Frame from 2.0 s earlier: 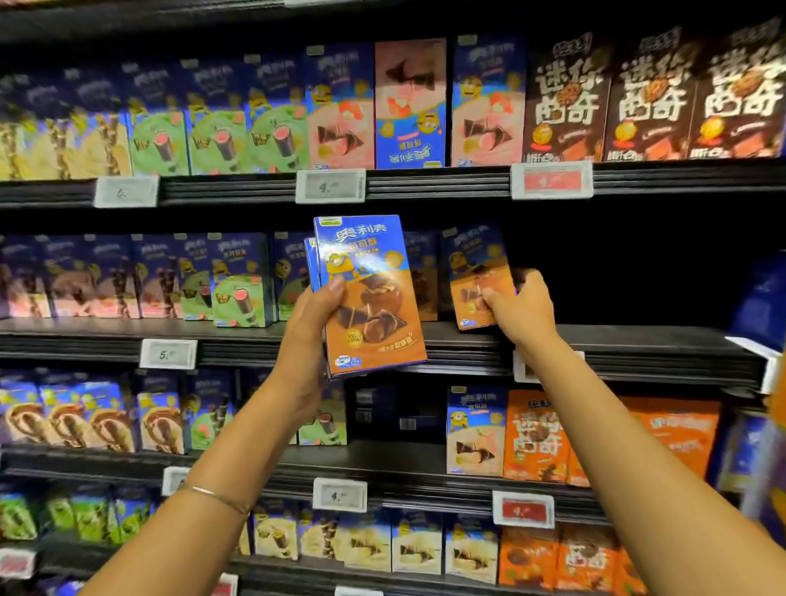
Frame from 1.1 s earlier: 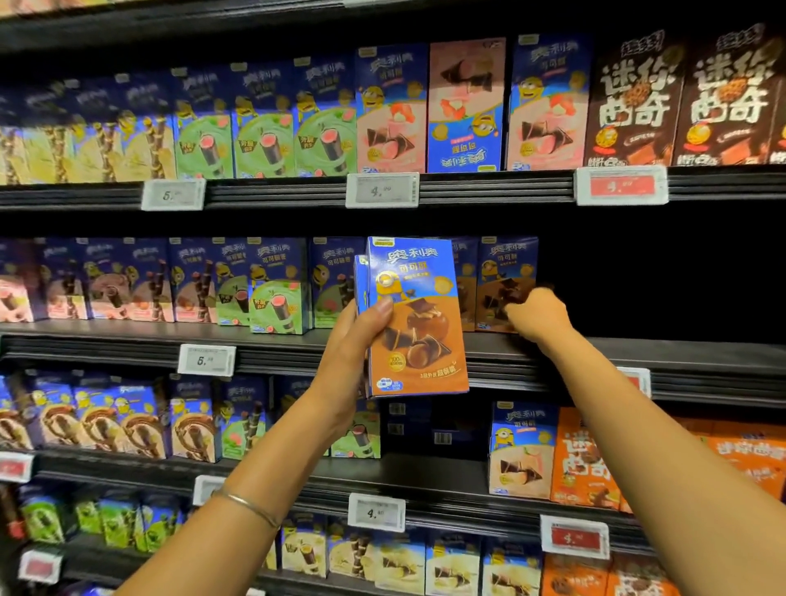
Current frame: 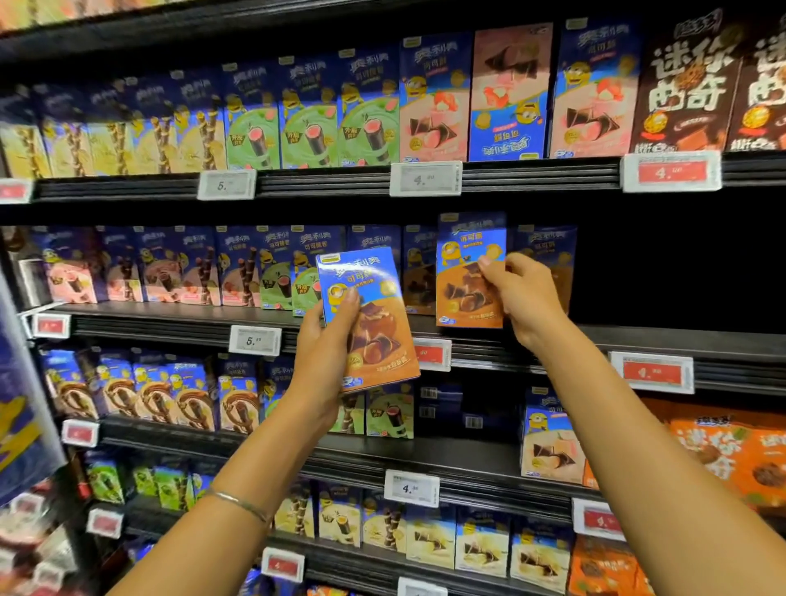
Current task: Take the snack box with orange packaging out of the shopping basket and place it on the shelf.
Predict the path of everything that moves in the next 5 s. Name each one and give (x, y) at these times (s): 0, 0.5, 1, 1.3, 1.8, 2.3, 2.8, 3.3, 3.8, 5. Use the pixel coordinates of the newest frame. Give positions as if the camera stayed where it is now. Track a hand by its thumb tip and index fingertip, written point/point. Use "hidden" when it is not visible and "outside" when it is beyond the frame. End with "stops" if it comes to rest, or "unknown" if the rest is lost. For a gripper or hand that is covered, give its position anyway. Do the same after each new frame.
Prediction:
blue and orange Oreo box: (470, 270) (431, 276) (432, 267) stops
blue and orange Oreo box: (368, 320) (370, 312) (379, 311) (390, 307) (449, 308) (515, 268) (482, 275) stops
blue and orange Oreo box: hidden hidden hidden hidden (384, 285) (395, 305) (391, 309) (407, 305) (484, 287) (544, 275)
left hand: (355, 294)/(358, 303) (356, 288)/(359, 296) (365, 286)/(367, 296) (376, 283)/(374, 292) (395, 291)/(382, 289) (385, 305)/(373, 296) (378, 307)/(372, 298) (394, 303)/(384, 293) (459, 279)/(444, 264) (473, 287)/(390, 255)
right hand: (480, 261)/(479, 270) (438, 291)/(459, 279) (422, 290)/(461, 283) (404, 287)/(409, 303) (467, 292)/(464, 296) (531, 260)/(540, 255) (500, 275)/(509, 273) (497, 279)/(504, 276) (509, 299)/(509, 288) (523, 293)/(563, 277)

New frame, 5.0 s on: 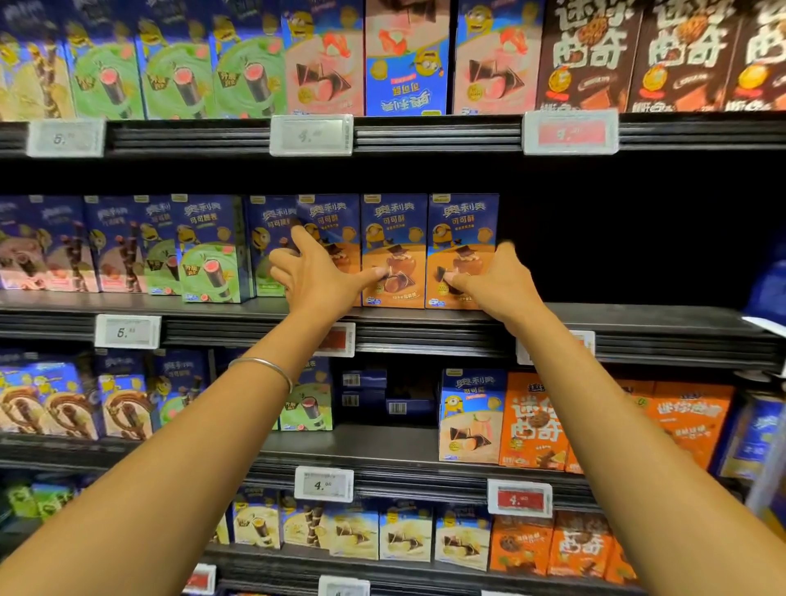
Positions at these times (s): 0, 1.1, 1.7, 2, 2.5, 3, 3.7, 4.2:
left hand: (385, 265)/(294, 230) (385, 268)/(302, 233) (358, 284)/(290, 247) (306, 472)/(299, 448) outside outside outside outside
right hand: (439, 271)/(480, 253) (437, 271)/(475, 257) (450, 271)/(474, 253) (438, 436)/(435, 422) outside outside outside outside

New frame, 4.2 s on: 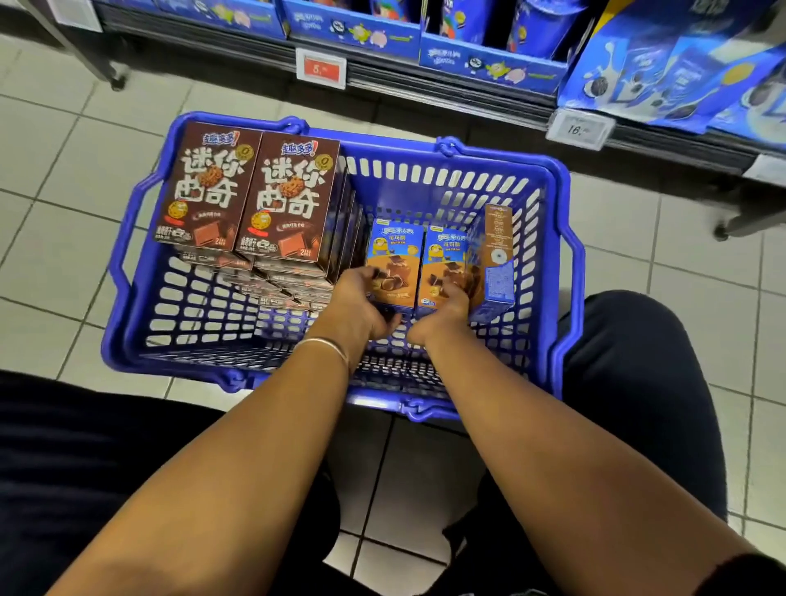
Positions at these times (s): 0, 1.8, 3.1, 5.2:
blue and orange Oreo box: (495, 258) (495, 258) hidden (493, 216)
blue and orange Oreo box: (393, 263) (378, 222) (396, 206) hidden
blue and orange Oreo box: (443, 268) (381, 307) hidden hidden
left hand: (382, 273)/(391, 282) (401, 205)/(403, 218) (355, 149)/(434, 195) unknown
right hand: (432, 273)/(418, 277) (395, 305)/(394, 304) (451, 232)/(427, 241) (510, 238)/(509, 225)

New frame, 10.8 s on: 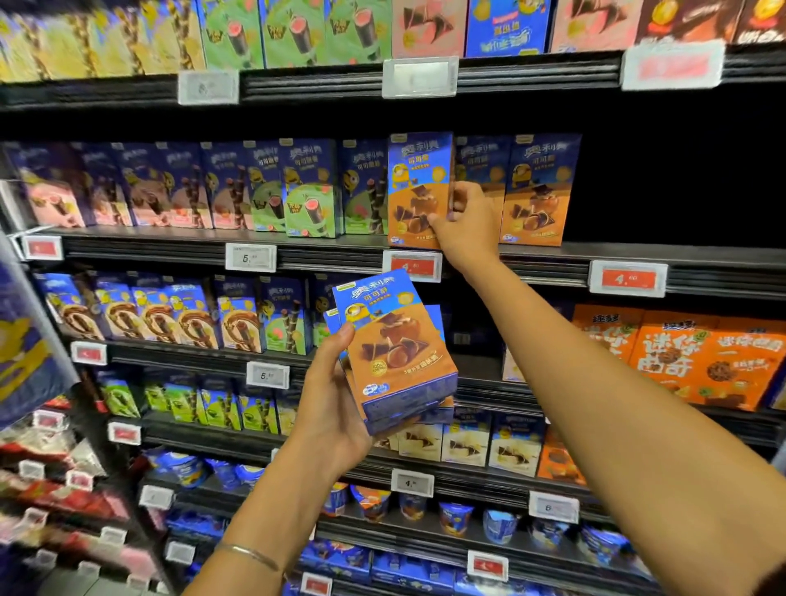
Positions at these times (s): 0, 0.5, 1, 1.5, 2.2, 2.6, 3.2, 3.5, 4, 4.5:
blue and orange Oreo box: (393, 342) (390, 339) (441, 330) (504, 203) (485, 191) (506, 185) stops
blue and orange Oreo box: (435, 332) (436, 324) (437, 323) (438, 322) (440, 306) (461, 281) (566, 194) (553, 192) (546, 190) (545, 191)
blue and orange Oreo box: (335, 322) (335, 316) (375, 340) (400, 349) (399, 333) (415, 309) (456, 244) (460, 198) (433, 190) (436, 191)
left hand: (358, 328)/(393, 336) (353, 326)/(391, 332) (392, 328)/(405, 331) (397, 338)/(396, 333) (395, 323)/(395, 313) (412, 298)/(414, 293) (454, 241)/(453, 236) (453, 194)/(444, 194) (422, 173)/(407, 189) (431, 181)/(395, 175)
right hand: (429, 212)/(451, 189) (441, 206)/(458, 212) (424, 279)/(428, 291) (502, 161)/(542, 151) (479, 207)/(519, 176) (491, 212)/(511, 211) (588, 183)/(607, 172) (576, 182)/(599, 169) (513, 196)/(570, 180) (508, 213)/(561, 185)

